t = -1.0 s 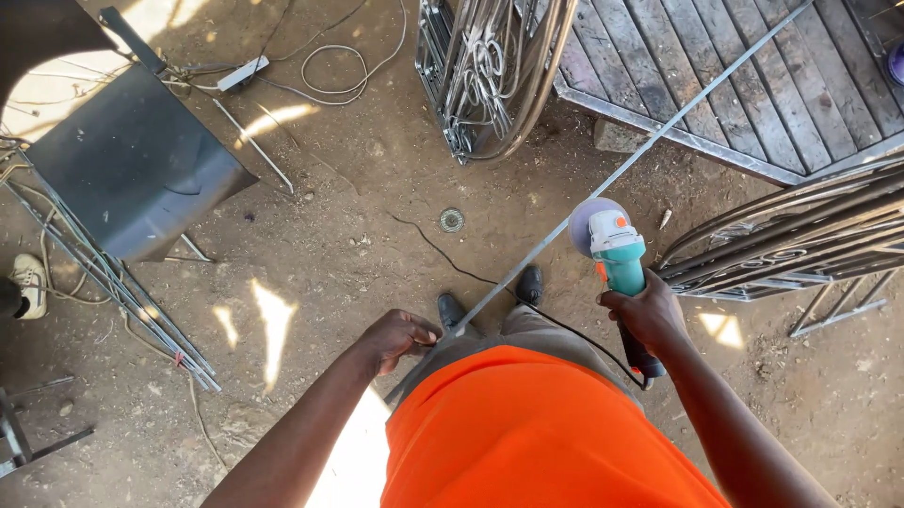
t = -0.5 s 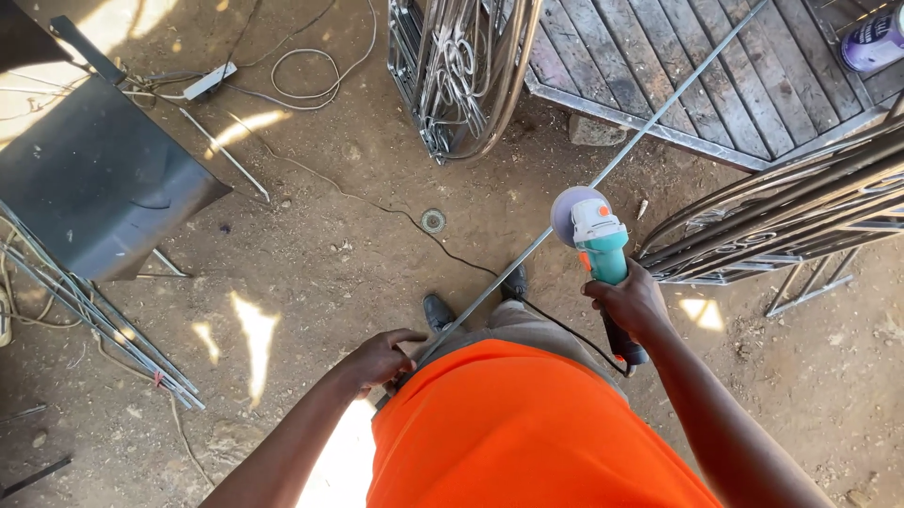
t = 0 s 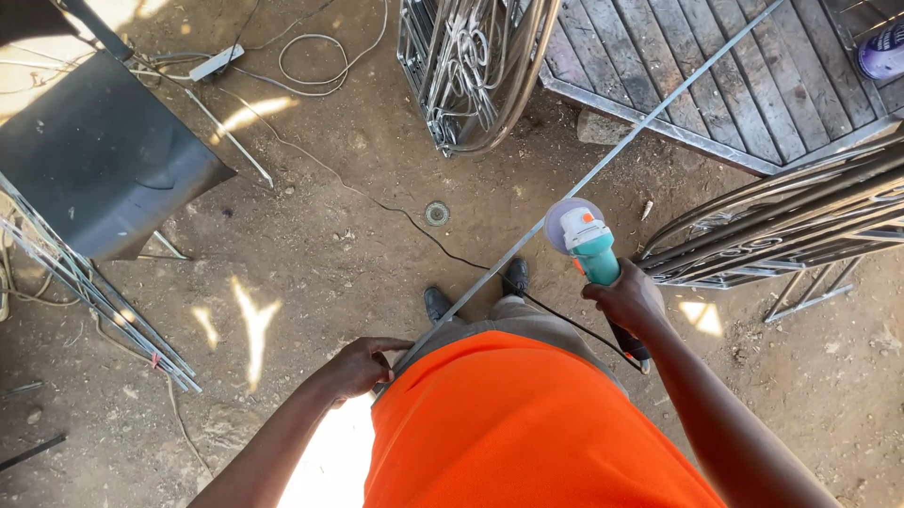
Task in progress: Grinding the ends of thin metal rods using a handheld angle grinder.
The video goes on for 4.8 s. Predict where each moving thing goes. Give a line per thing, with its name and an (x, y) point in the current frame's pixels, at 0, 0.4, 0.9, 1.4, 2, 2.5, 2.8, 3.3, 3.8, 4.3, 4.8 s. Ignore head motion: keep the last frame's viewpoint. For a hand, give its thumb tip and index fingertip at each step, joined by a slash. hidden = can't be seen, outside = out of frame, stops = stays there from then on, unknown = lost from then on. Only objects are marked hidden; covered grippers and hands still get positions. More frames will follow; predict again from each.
teal and white angle grinder: (600, 268) (583, 268) (565, 269) (520, 292) (497, 304) (502, 288) (483, 297) (515, 278) (535, 268) (514, 280) (521, 266)
long thin flat metal rod: (605, 164) (594, 166) (588, 161) (586, 162) (581, 157) (562, 156) (560, 157) (561, 149) (561, 139) (553, 134) (552, 141)
left hand: (392, 379)/(410, 350) (382, 373)/(396, 357) (380, 358)/(386, 342) (396, 342)/(401, 326) (388, 325)/(388, 303) (362, 300)/(366, 275) (359, 304)/(364, 276) (358, 305)/(364, 278) (335, 288)/(336, 265) (349, 272)/(340, 257) (335, 257)/(328, 253)
right hand: (578, 291)/(602, 276) (564, 291)/(588, 277) (546, 295)/(570, 276) (517, 324)/(530, 292) (493, 346)/(512, 308) (497, 332)/(517, 291) (479, 339)/(496, 299) (507, 321)/(528, 287) (523, 313)/(543, 276) (502, 319)/(522, 277) (505, 305)/(533, 267)

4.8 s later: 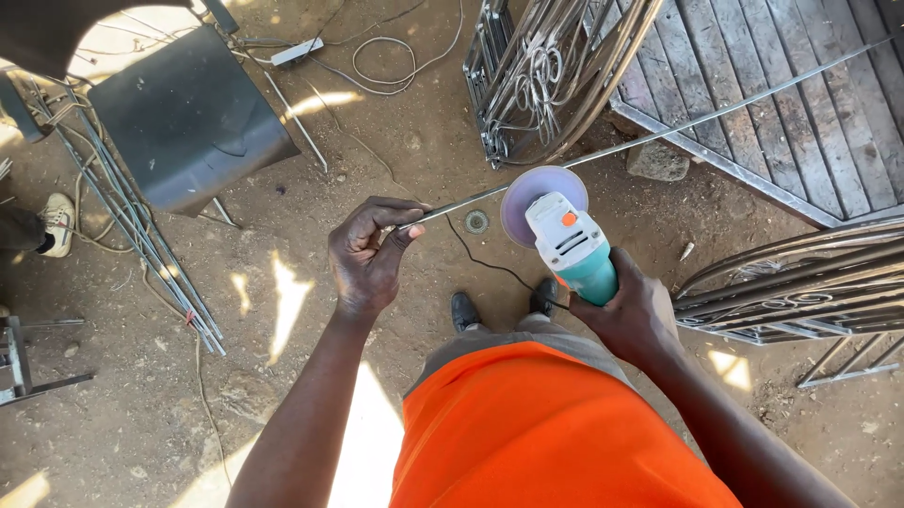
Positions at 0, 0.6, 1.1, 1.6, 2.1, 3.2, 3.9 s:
teal and white angle grinder: (585, 265) (593, 259) (636, 238) (653, 224) (701, 218) (873, 145) outside
long thin flat metal rod: (655, 137) (674, 131) (769, 106) (792, 100) (686, 87) (614, 138) (704, 109)
left hand: (426, 219)/(420, 215) (435, 201)/(428, 197) (513, 145)/(502, 134) (515, 123)/(511, 123) (437, 129)/(441, 109) (415, 236)/(402, 227) (726, 101)/(723, 92)
right hand: (564, 300)/(596, 269) (578, 290)/(608, 262) (601, 251)/(648, 221) (596, 261)/(626, 243) (647, 246)/(656, 220) (831, 165)/(831, 165) (896, 129)/(892, 137)

